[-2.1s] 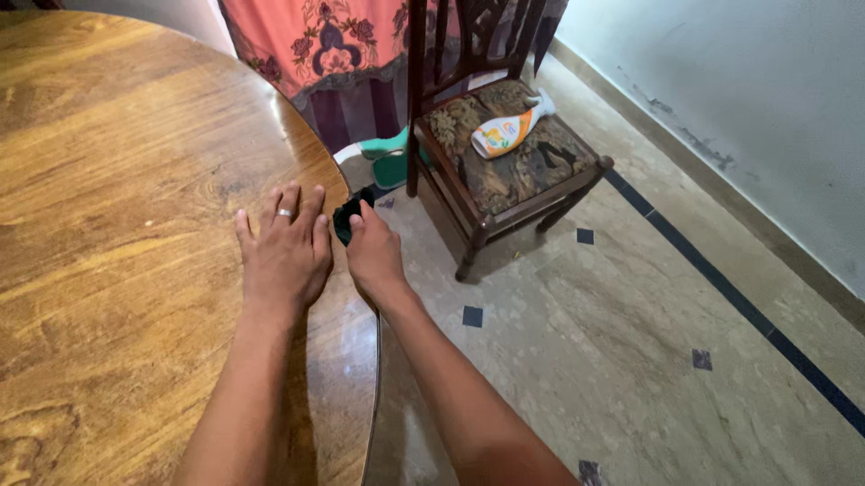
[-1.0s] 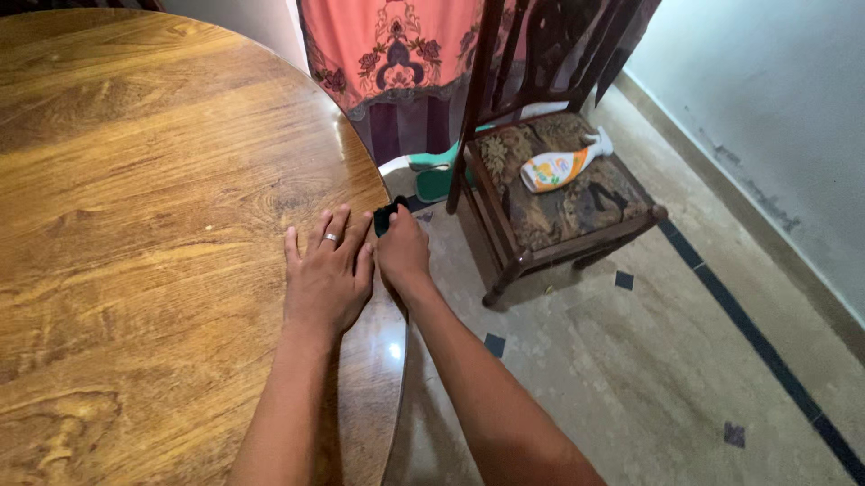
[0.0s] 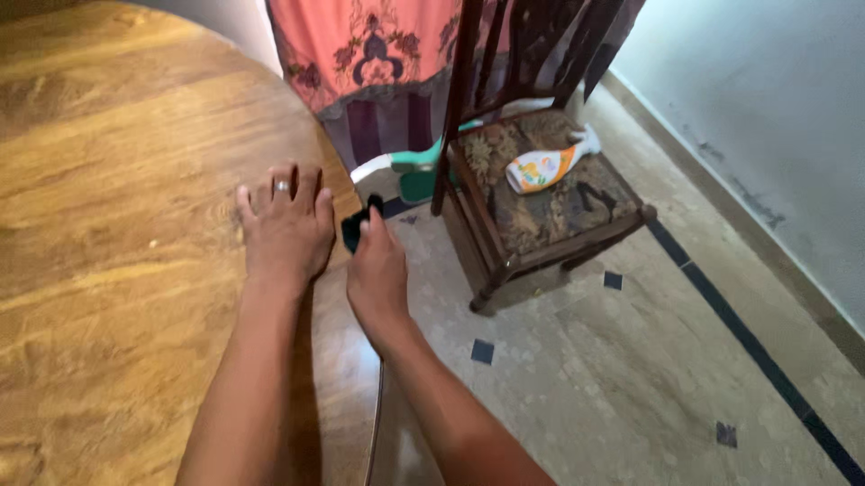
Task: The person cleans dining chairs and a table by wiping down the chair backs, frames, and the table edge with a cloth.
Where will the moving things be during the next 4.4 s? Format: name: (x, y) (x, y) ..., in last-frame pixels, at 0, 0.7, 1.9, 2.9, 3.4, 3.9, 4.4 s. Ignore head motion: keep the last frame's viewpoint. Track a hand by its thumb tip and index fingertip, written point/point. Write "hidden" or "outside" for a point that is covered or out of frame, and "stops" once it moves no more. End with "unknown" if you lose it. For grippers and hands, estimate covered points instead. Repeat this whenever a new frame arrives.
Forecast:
dark green cleaning cloth: (358, 225) (347, 178) (344, 167) (359, 200) (349, 169) (358, 218) (344, 151)
left hand: (327, 196)/(312, 170) (338, 197)/(321, 169) (336, 194)/(324, 167) (330, 197)/(310, 162) (333, 197)/(313, 161) (328, 198)/(313, 170) (327, 156)/(298, 123)
right hand: (364, 224)/(372, 208) (353, 172)/(350, 169) (351, 163)/(351, 170) (363, 196)/(368, 209) (355, 162)/(357, 177) (359, 211)/(363, 217) (348, 144)/(357, 160)

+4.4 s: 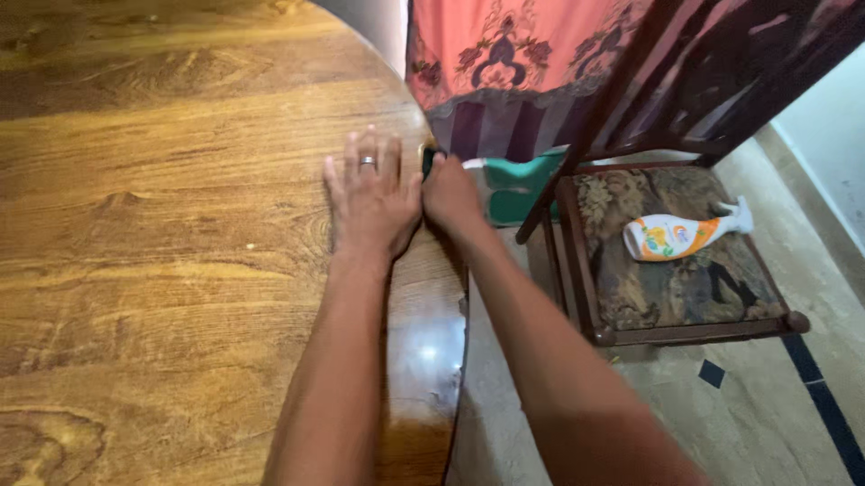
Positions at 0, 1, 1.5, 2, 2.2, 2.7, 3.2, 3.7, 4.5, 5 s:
dark green cleaning cloth: (430, 162) (434, 210) (425, 151) (402, 105) (407, 115) (432, 172) (431, 145) (394, 107) (404, 91) (428, 123)
left hand: (417, 175)/(394, 134) (402, 176)/(391, 146) (378, 131)/(385, 107) (394, 109)/(387, 93) (389, 102)/(376, 89) (390, 120)/(375, 112) (403, 112)/(390, 104) (383, 84)/(372, 79) (386, 76)/(370, 72) (394, 104)/(377, 93)
right hand: (437, 156)/(441, 172) (438, 208)/(443, 206) (431, 149)/(434, 167) (406, 107)/(411, 115) (411, 105)/(428, 99) (435, 169)/(439, 191) (437, 137)/(438, 156) (402, 97)/(406, 118) (412, 84)/(416, 112) (433, 115)/(441, 142)

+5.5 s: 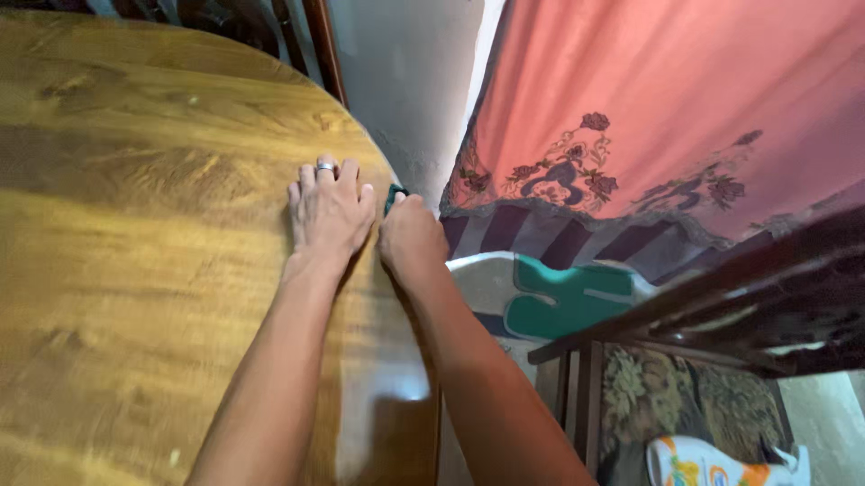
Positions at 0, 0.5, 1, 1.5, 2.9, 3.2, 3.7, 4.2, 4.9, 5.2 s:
dark green cleaning cloth: (395, 197) (365, 147) (354, 133) (378, 153) (518, 329) (536, 393) outside outside outside outside
left hand: (366, 188)/(351, 175) (353, 145)/(349, 133) (340, 138)/(338, 113) (352, 148)/(340, 135) (533, 331)/(524, 301) (548, 370)/(536, 337) outside outside outside outside
right hand: (401, 192)/(406, 213) (370, 143)/(377, 166) (362, 139)/(367, 139) (384, 146)/(396, 168) (497, 328)/(509, 324) (547, 374)/(548, 364) outside outside outside outside

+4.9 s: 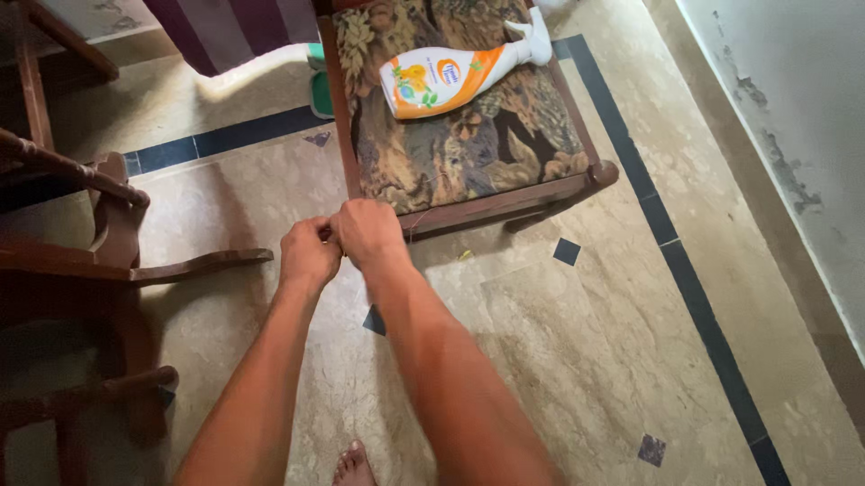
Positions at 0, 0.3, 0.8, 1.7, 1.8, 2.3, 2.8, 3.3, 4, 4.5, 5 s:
dark green cleaning cloth: (334, 238) (357, 240) (364, 242) (433, 239) (456, 234) (536, 218) (581, 182) (575, 184) (595, 184) (578, 197) (530, 236)
left hand: (338, 235)/(338, 228) (354, 248)/(341, 229) (366, 242)/(373, 228) (432, 231)/(427, 228) (456, 228)/(451, 227) (536, 216)/(530, 213) (557, 200)/(569, 177) (548, 209)/(556, 198) (535, 241)/(528, 214) (523, 237)/(524, 219) (501, 256)/(503, 238)
right hand: (352, 229)/(353, 229) (365, 236)/(363, 229) (383, 246)/(380, 234) (446, 230)/(442, 228) (463, 224)/(462, 223) (546, 205)/(543, 204) (602, 182)/(591, 165) (588, 192)/(578, 177) (604, 186)/(610, 171) (584, 194)/(593, 189) (543, 231)/(538, 218)

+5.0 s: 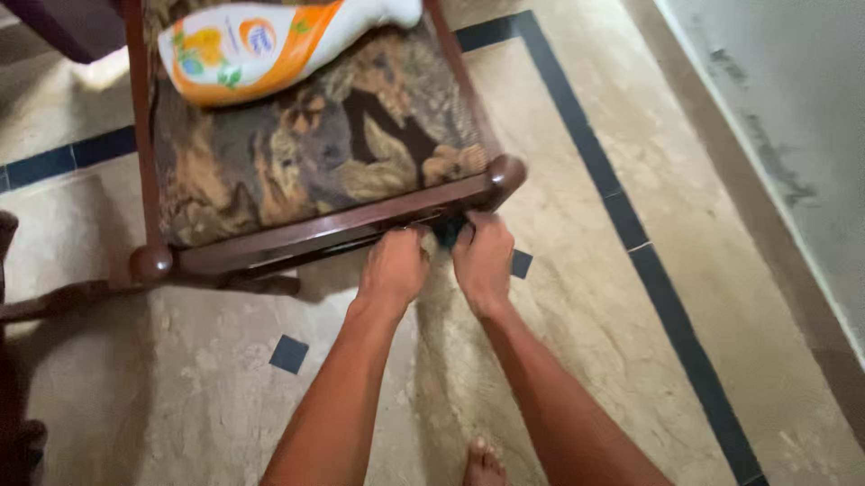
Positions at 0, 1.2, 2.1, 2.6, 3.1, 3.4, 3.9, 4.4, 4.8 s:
dark green cleaning cloth: (451, 229) (380, 240) (348, 235) (313, 234) (276, 234) (312, 229) (383, 218) (432, 205) (454, 205)
left hand: (419, 254)/(425, 230) (328, 267)/(333, 261) (302, 273)/(306, 252) (268, 284)/(271, 277) (298, 274)/(288, 258) (335, 265)/(322, 248) (398, 253)/(393, 245) (444, 251)/(433, 217) (446, 260)/(436, 235)
right hand: (468, 223)/(463, 205) (398, 248)/(399, 248) (357, 240)/(362, 242) (278, 252)/(282, 241) (283, 234)/(285, 228) (315, 226)/(320, 221) (395, 221)/(393, 213) (451, 214)/(446, 205) (468, 206)/(466, 192)

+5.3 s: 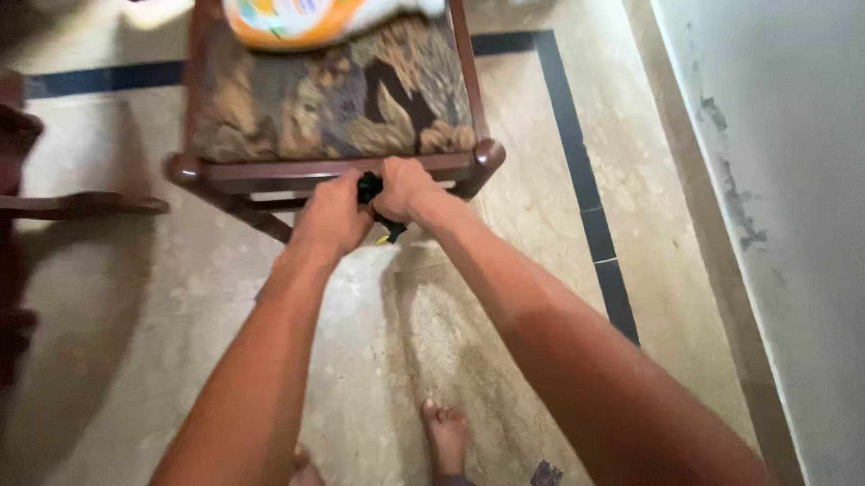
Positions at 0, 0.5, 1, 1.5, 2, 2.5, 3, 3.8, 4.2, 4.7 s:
dark green cleaning cloth: (377, 200) outside hidden hidden hidden hidden hidden hidden hidden hidden
left hand: (368, 210)/(361, 188) outside unknown
right hand: (380, 199)/(385, 186) outside unknown

